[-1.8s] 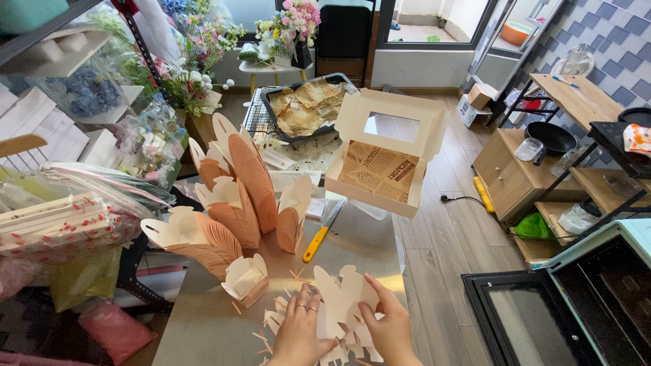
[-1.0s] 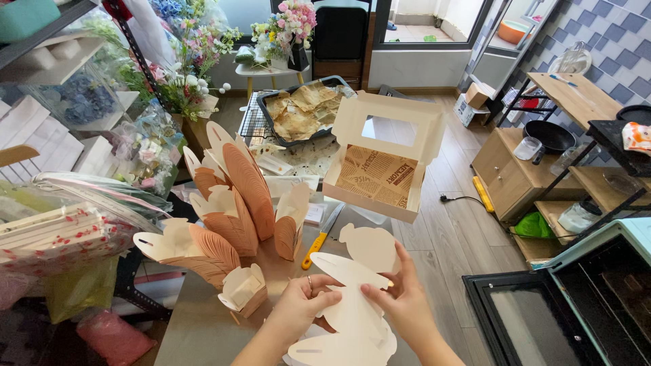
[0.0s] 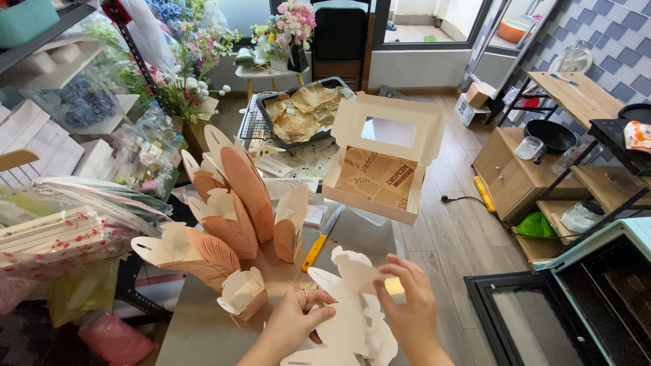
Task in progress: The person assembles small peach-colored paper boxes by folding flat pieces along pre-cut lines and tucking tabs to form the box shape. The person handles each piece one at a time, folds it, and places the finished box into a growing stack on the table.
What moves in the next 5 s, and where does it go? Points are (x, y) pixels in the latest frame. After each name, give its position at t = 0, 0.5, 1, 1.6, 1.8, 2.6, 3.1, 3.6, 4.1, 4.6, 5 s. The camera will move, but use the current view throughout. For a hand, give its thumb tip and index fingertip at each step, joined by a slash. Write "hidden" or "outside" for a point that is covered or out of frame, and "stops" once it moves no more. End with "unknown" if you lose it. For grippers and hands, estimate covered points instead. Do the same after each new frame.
peach paper box blank: (344, 305) (344, 310) (342, 319) (338, 304) (330, 286) (322, 273) (326, 273) (343, 270) (341, 294) (340, 293) (344, 314)
left hand: (332, 311)/(333, 308) (326, 327)/(310, 289) (323, 296)/(326, 293) (312, 292)/(313, 280) (322, 292)/(320, 282) (337, 287)/(345, 283) (340, 288)/(346, 291) (348, 298)/(344, 315) (321, 276)/(334, 274) (328, 286)/(331, 283) (327, 287)/(333, 278)
right hand: (377, 284)/(385, 269) (364, 299)/(358, 294) (351, 309)/(366, 268) (370, 289)/(360, 280) (362, 278)/(358, 275) (367, 282)/(368, 273) (363, 278)/(374, 255) (359, 266)/(366, 243) (359, 273)/(361, 261) (349, 270)/(356, 254) (337, 271)/(330, 261)

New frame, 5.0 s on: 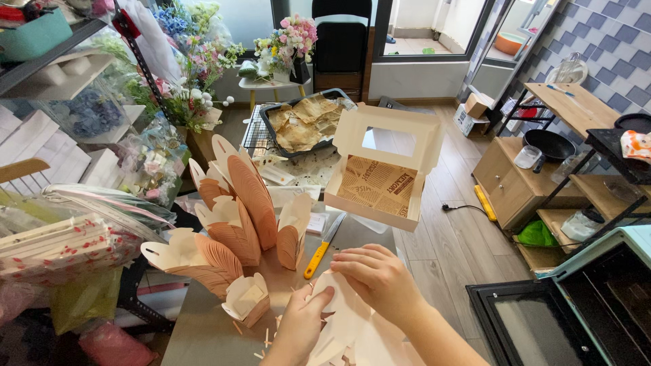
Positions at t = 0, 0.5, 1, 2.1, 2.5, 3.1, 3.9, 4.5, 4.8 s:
peach paper box blank: (346, 315) (326, 271) (349, 307) (339, 297) (340, 294) (329, 301) (332, 318) (337, 315) (338, 303)
left hand: (330, 289)/(335, 280) (247, 259)/(285, 239) (340, 322)/(327, 304) (332, 277)/(340, 263) (337, 278)/(342, 270) (321, 292)/(321, 284) (339, 306)/(321, 292) (331, 300)/(331, 292) (338, 303)/(324, 284)
right hand: (340, 272)/(333, 262) (377, 271)/(370, 274) (366, 285)/(362, 277) (371, 294)/(371, 282) (366, 288)/(366, 275) (369, 296)/(362, 276) (348, 305)/(368, 296) (349, 291)/(354, 273) (352, 286)/(346, 268)

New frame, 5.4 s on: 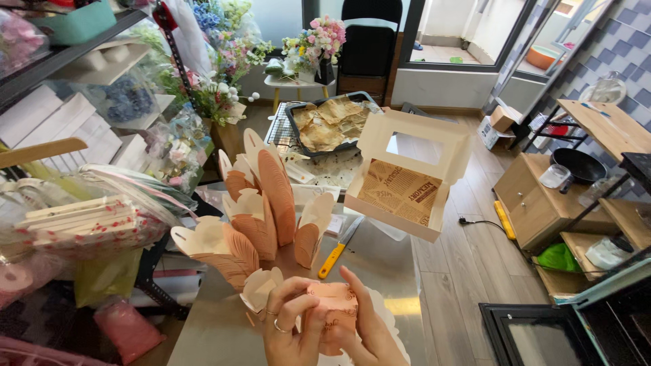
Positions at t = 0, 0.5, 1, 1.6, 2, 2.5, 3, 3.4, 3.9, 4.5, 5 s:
peach paper box blank: (333, 313) (253, 296) (267, 281) stops
peach paper box blank: hidden (327, 334) (327, 334) (360, 325) (382, 313) (399, 338) (346, 288) (340, 268) (331, 276) (371, 272) (363, 285)
left hand: (324, 304)/(315, 297) (240, 328)/(216, 315) (278, 327)/(238, 301) (294, 322)/(290, 315) (361, 327)/(360, 314) (365, 328)/(373, 313) (340, 291)/(343, 286) (334, 279)/(340, 271) (339, 292)/(337, 280) (285, 292)/(331, 265) (341, 290)/(348, 272)
right hand: (338, 325)/(345, 272) (264, 300)/(244, 285) (338, 290)/(346, 281) (373, 313)/(382, 304) (398, 278)/(395, 269) (383, 314)/(375, 305) (374, 312)/(376, 296) (376, 303)/(379, 296) (376, 287)/(392, 264) (412, 267)/(415, 267) (365, 272)/(374, 264)

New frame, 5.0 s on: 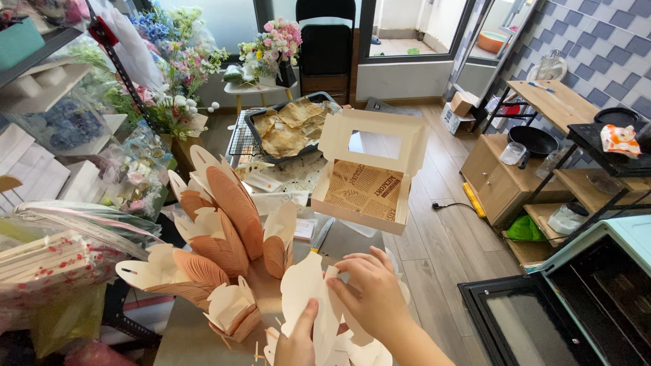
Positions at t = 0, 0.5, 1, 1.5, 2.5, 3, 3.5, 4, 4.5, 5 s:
peach paper box blank: (320, 300) (322, 310) (329, 330) (341, 310) (342, 330) (344, 312) (338, 317) (324, 318) (316, 346) (322, 337)
left hand: (311, 302)/(319, 282) (319, 302)/(332, 300) (309, 308)/(314, 303) (292, 290)/(317, 285) (326, 333)/(333, 318) (327, 278)/(338, 278) (323, 288)/(329, 277) (313, 287)/(318, 277) (324, 325)/(309, 323) (326, 316)/(310, 291)
right hand: (331, 281)/(339, 272) (325, 284)/(331, 282) (326, 305)/(315, 285) (384, 289)/(375, 281) (377, 294)/(371, 282) (383, 301)/(378, 286) (369, 315)/(365, 301) (351, 308)/(350, 283) (330, 336)/(342, 312) (342, 320)/(356, 315)

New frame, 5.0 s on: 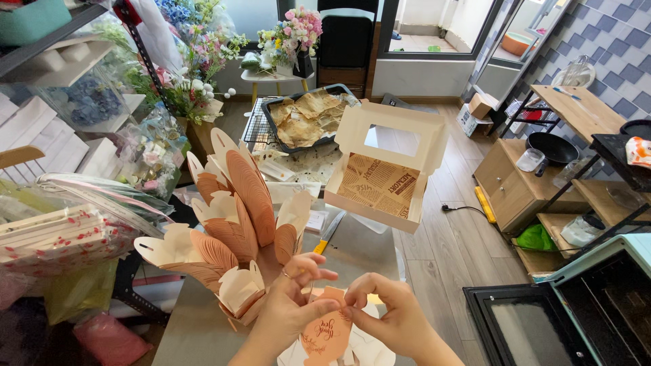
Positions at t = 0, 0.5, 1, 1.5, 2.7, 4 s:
peach paper box blank: (327, 325) (332, 322) (336, 322) (320, 321) (202, 321) (237, 296)
left hand: (331, 306)/(316, 280) (325, 299)/(328, 300) (337, 307)/(332, 298) (341, 327)/(319, 311) (257, 315)/(221, 287) (256, 315)/(231, 288)
right hand: (347, 310)/(361, 306) (346, 306)/(356, 304) (346, 299)/(335, 292) (332, 307)/(334, 309) (223, 305)/(170, 296) (263, 308)/(273, 303)

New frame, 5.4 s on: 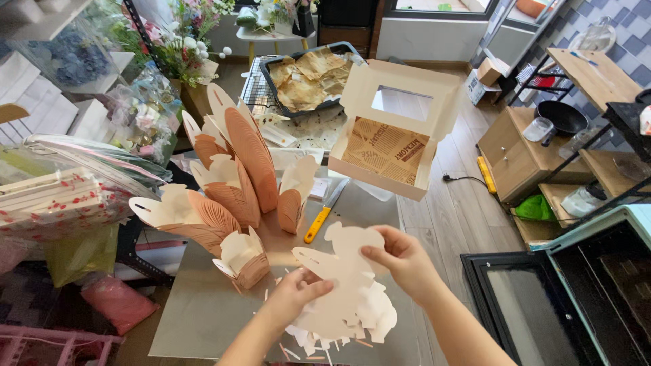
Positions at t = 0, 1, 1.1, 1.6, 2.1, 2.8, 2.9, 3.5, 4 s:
peach paper box blank: (341, 277) (343, 316) (342, 309) (337, 250) (335, 245) (321, 244) (308, 236) (337, 256) (340, 264)
left hand: (329, 283)/(324, 270) (330, 276)/(351, 267) (326, 288)/(343, 264) (343, 286)/(344, 276) (337, 266)/(341, 258) (340, 265)/(345, 263) (346, 271)/(349, 269) (308, 238)/(323, 237) (323, 247)/(333, 248)
right hand: (366, 252)/(361, 238) (360, 302)/(365, 302) (365, 286)/(358, 260) (358, 256)/(365, 234) (364, 262)/(369, 252) (357, 252)/(370, 260) (363, 237)/(374, 223) (353, 238)/(361, 232) (351, 241)/(353, 230)

